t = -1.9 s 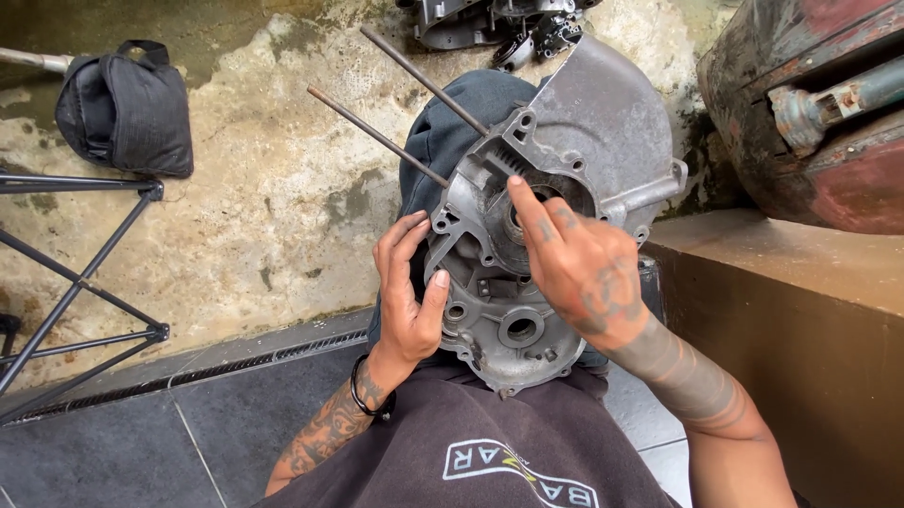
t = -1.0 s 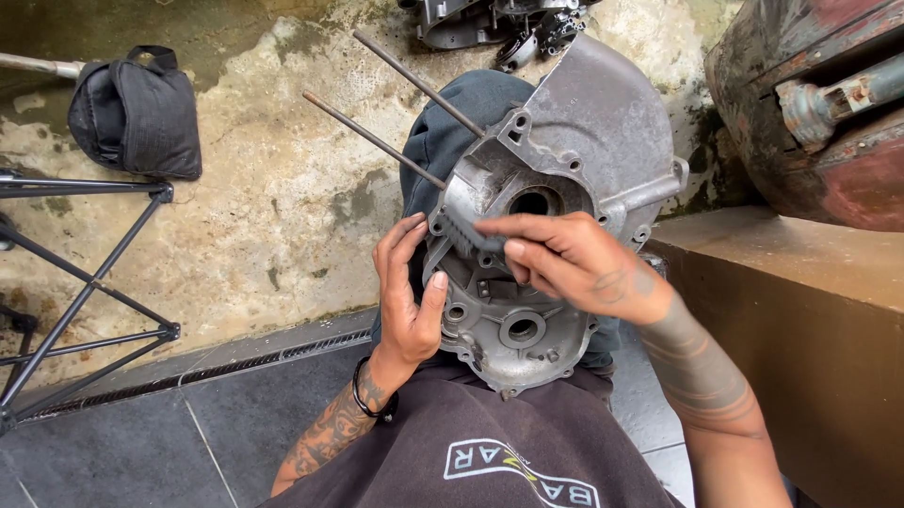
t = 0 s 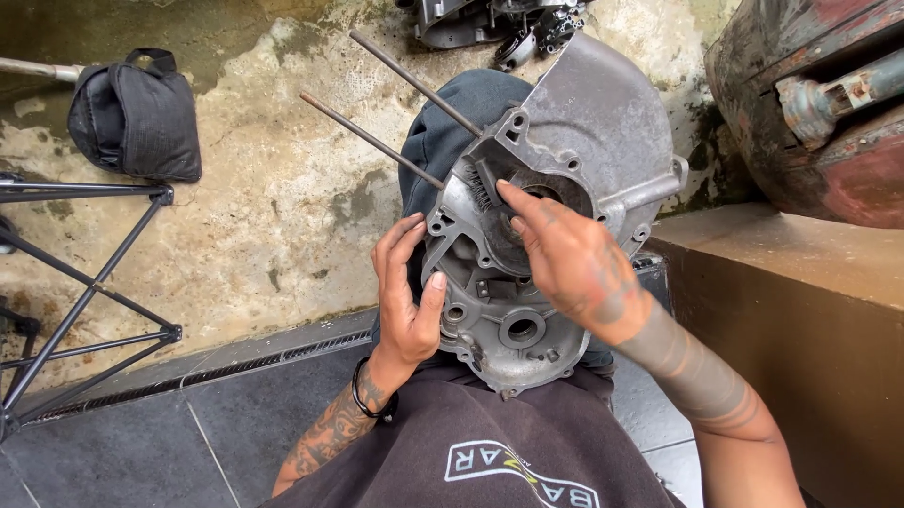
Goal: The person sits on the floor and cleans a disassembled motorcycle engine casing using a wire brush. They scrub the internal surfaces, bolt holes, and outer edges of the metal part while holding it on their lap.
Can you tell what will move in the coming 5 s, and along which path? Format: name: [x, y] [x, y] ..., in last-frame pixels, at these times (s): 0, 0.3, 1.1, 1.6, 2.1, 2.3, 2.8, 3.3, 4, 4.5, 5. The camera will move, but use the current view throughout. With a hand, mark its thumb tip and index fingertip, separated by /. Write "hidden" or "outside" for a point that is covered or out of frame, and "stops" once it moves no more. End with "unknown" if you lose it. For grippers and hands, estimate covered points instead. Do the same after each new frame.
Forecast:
grey engine casing half with two long studs: [534, 224] [533, 225] [535, 229] [535, 227] [532, 226] [534, 228] [531, 227] [531, 228] [533, 229] [574, 240] [562, 226]
black wire brush: [500, 196] [496, 209] [539, 229] [526, 267] [585, 289] [600, 286] [666, 257] [667, 259] [695, 242] [672, 168] [674, 121]
left hand: [435, 272]/[425, 225] [435, 273]/[424, 225] [435, 274]/[423, 226] [437, 274]/[423, 228] [494, 287]/[486, 236] [494, 290]/[486, 240] [511, 306]/[520, 266] [538, 314]/[550, 267] [592, 346]/[620, 304] [613, 148]/[630, 53] [534, 227]/[544, 170]
right hand: [516, 221]/[496, 190] [515, 242]/[494, 213] [568, 264]/[541, 228] [563, 307]/[531, 258] [609, 313]/[584, 275] [627, 305]/[603, 270] [683, 273]/[673, 240] [684, 274]/[671, 243] [711, 259]/[705, 240] [668, 161]/[684, 169] [656, 115]/[676, 115]

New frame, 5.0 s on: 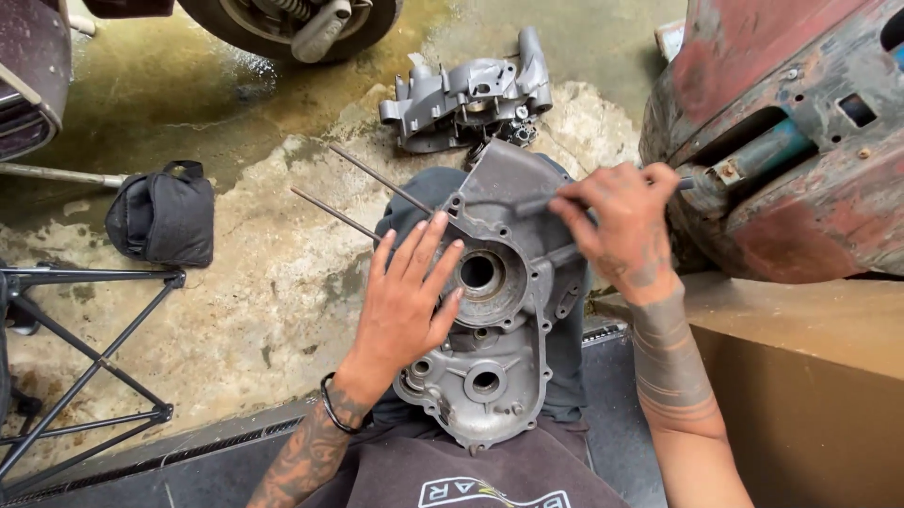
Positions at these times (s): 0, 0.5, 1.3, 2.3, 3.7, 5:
grey engine casing half with two long studs: [484, 285] [511, 349] [488, 329] [503, 304] [481, 304] [457, 259]
black wire brush: [562, 202] [581, 260] [553, 214] [576, 187] [569, 177] [582, 178]
left hand: [463, 287]/[465, 241] [484, 350]/[494, 318] [450, 325]/[446, 323] [464, 305]/[475, 285] [411, 309]/[386, 267] [346, 273]/[357, 267]
right hand: [548, 198]/[563, 198] [556, 252]/[570, 248] [538, 209]/[542, 199] [578, 169]/[564, 172] [572, 182]/[568, 193] [589, 183]/[583, 201]

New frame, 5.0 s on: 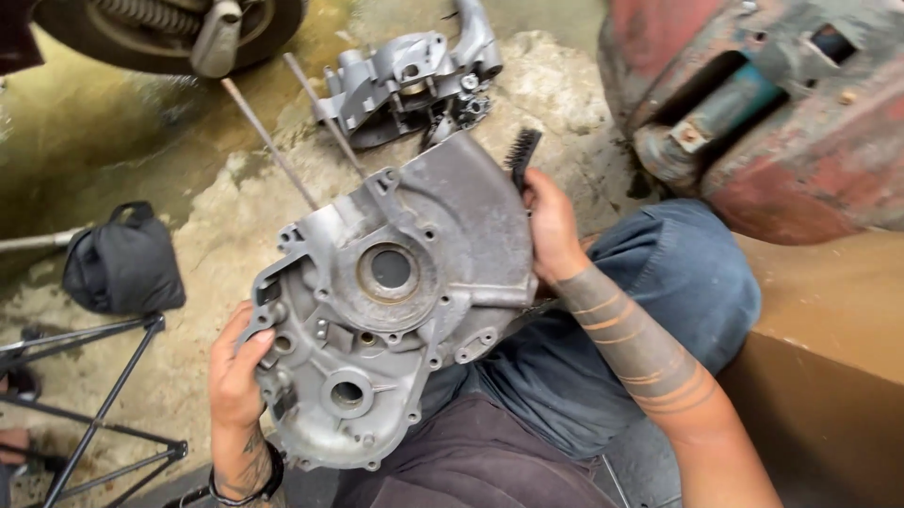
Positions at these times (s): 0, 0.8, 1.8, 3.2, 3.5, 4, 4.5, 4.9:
grey engine casing half with two long studs: [391, 289] [381, 308] [375, 310] [380, 283] [369, 278] [330, 297] [314, 312] [321, 304]
black wire brush: [520, 168] [507, 177] [490, 153] [512, 152] [515, 158] [477, 170] [460, 170] [457, 161]
left hand: [269, 330]/[284, 317] [358, 304]/[272, 170] [413, 274]/[359, 166] [413, 258]/[369, 163] [408, 244]/[360, 145] [362, 267]/[294, 198] [331, 237]/[304, 194] [321, 193]/[296, 185]
right hand: [530, 171]/[524, 195] [518, 165]/[502, 162] [445, 190]/[487, 146] [470, 172]/[534, 141] [478, 175]/[536, 148] [432, 201]/[480, 142] [423, 184]/[461, 148] [420, 173]/[468, 145]

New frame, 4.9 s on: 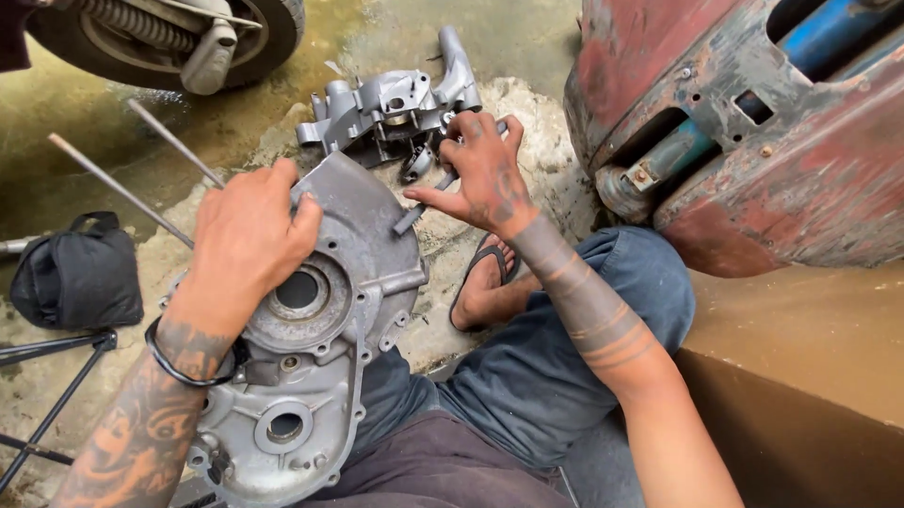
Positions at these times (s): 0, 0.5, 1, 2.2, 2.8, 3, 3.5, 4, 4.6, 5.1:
grey engine casing half with two long studs: [304, 315] [335, 306] [336, 305] [337, 307] [339, 304] [336, 305] [332, 306] [300, 313] [296, 313] [314, 314]
black wire brush: [442, 185] [450, 213] [467, 182] [468, 193] [464, 201] [473, 195] [475, 170] [468, 166] [469, 159] [459, 182]
left hand: [312, 207]/[288, 199] [366, 198]/[344, 187] [366, 194]/[339, 202] [360, 180]/[340, 208] [367, 174]/[348, 207] [362, 172]/[346, 207] [354, 176]/[332, 205] [306, 181]/[297, 199] [301, 181]/[289, 209] [318, 190]/[301, 210]
right hand: [408, 193]/[453, 171] [409, 230]/[455, 193] [427, 193]/[479, 164] [430, 206]/[481, 175] [424, 214]/[473, 181] [438, 211]/[480, 175] [455, 150]/[501, 153] [435, 156]/[485, 160] [446, 144]/[487, 148] [440, 158]/[472, 172]

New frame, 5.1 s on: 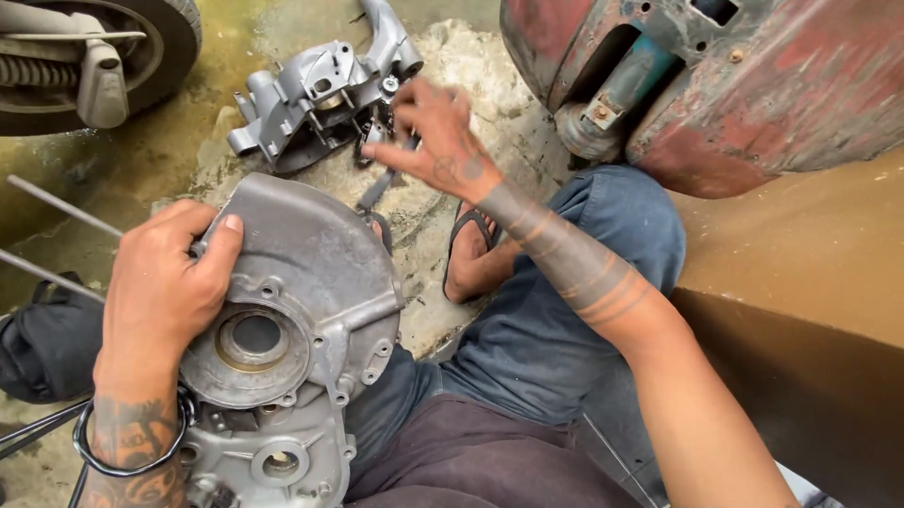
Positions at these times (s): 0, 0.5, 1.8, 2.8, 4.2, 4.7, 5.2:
grey engine casing half with two long studs: [270, 353] [272, 347] [310, 333] [293, 354] [300, 354] [295, 397] [319, 375]
black wire brush: [394, 168] [388, 177] [408, 184] [400, 187] [415, 145] [381, 189] [309, 200]
left hand: [232, 220]/[224, 244] [245, 212]/[232, 234] [306, 181]/[293, 213] [271, 236]/[224, 165] [209, 441]/[200, 359] [198, 489]/[183, 402] [214, 481]/[202, 415]
right hand: [364, 147]/[406, 152] [359, 160]/[393, 160] [357, 183]/[408, 160] [356, 186]/[406, 177] [374, 128]/[422, 132] [331, 171]/[375, 156] [263, 164]/[311, 145]

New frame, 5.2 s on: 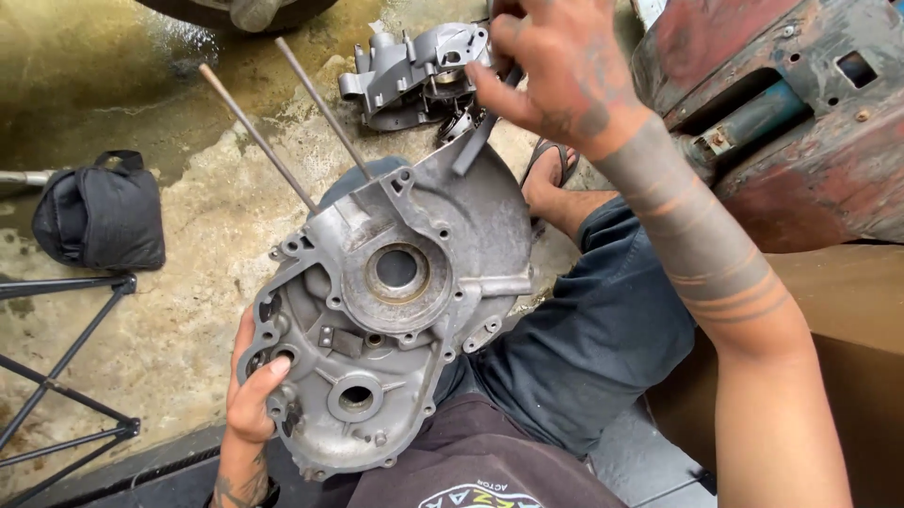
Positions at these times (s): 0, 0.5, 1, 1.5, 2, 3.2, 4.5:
grey engine casing half with two long studs: [393, 296] [364, 317] [371, 329] [408, 315] [409, 297] [466, 284] [522, 338]
black wire brush: [492, 116] [506, 124] [510, 128] [546, 123] [545, 147] [651, 174] [596, 128]
left hand: [280, 356]/[276, 297] [251, 391]/[265, 382] [260, 422]/[275, 433] [304, 389]/[294, 343] [303, 364]/[297, 294] [370, 423]/[349, 369] [529, 476]/[518, 462]
right hand: [472, 70]/[519, 67] [474, 91]/[518, 83] [473, 101]/[517, 80] [516, 90]/[559, 93] [518, 123]/[547, 132] [613, 129]/[575, 148] [564, 90]/[550, 150]

